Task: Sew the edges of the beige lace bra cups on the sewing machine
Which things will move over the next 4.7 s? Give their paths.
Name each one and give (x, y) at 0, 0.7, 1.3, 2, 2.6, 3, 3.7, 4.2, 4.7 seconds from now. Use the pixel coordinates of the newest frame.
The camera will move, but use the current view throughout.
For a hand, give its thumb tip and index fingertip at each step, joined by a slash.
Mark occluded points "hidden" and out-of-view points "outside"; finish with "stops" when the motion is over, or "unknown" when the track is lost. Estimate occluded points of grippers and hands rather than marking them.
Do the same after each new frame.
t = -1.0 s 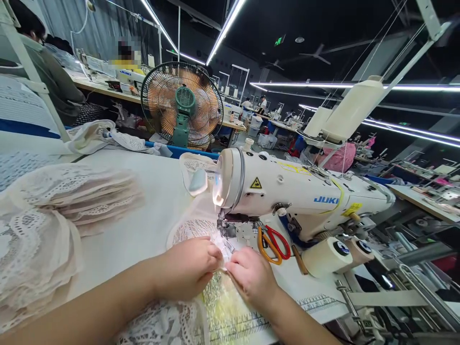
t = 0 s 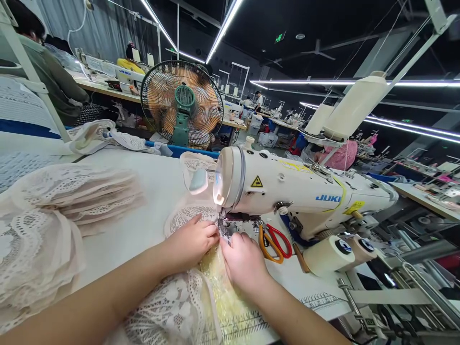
beige lace bra piece: (176, 283) (175, 275) (176, 271) (196, 267) (198, 268) (199, 264) (202, 251) (203, 243) (201, 240)
left hand: (206, 243)/(214, 247) (204, 231)/(205, 236) (208, 228)/(203, 235) (194, 245)/(209, 233) (197, 246)/(211, 233) (201, 237)/(208, 233) (194, 291)/(198, 232) (188, 261)/(194, 215) (186, 251)/(193, 209)
right hand: (230, 249)/(222, 242) (232, 253)/(228, 257) (201, 318)/(203, 277) (225, 270)/(217, 257) (226, 263)/(220, 253) (227, 263)/(220, 250) unknown

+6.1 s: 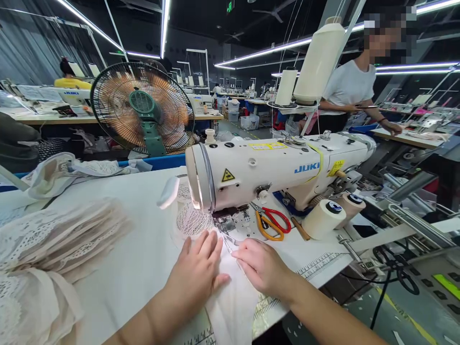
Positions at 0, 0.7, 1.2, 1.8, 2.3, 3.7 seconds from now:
beige lace bra piece: (203, 232) (206, 232) (204, 232) (202, 231) (201, 230) (193, 207)
left hand: (224, 273)/(222, 241) (224, 268)/(221, 244) (223, 276)/(223, 246) (223, 293)/(232, 256) (224, 286)/(231, 257) (212, 257)/(218, 250)
right hand: (242, 259)/(231, 259) (243, 257)/(232, 257) (244, 258)/(231, 257) (258, 287)/(245, 289) (257, 283)/(244, 284) (239, 262)/(223, 244)

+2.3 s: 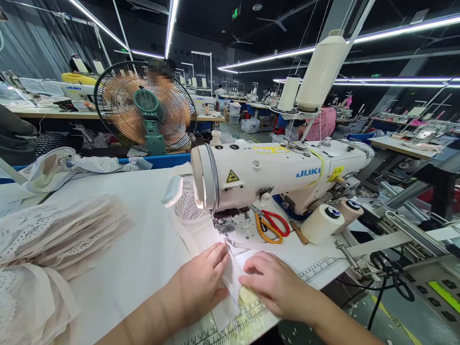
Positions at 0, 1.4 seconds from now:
beige lace bra piece: (201, 230) (193, 207)
left hand: (222, 288)/(230, 258) (211, 258)/(217, 251)
right hand: (256, 286)/(242, 286) (238, 264)/(222, 245)

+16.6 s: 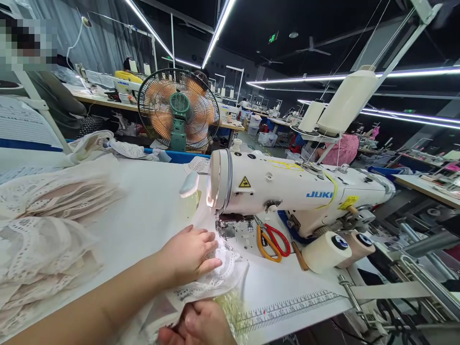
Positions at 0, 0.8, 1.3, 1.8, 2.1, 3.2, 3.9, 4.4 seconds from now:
beige lace bra piece: (205, 283) (180, 282) (167, 297) (170, 303) (170, 295) (167, 269) (159, 272) (190, 274)
left hand: (215, 260)/(216, 250) (209, 264)/(212, 234) (198, 265)/(212, 254) (215, 275)/(221, 273) (212, 263)/(220, 263) (197, 220)/(205, 225) (205, 234)/(193, 237) (200, 238)/(204, 241)

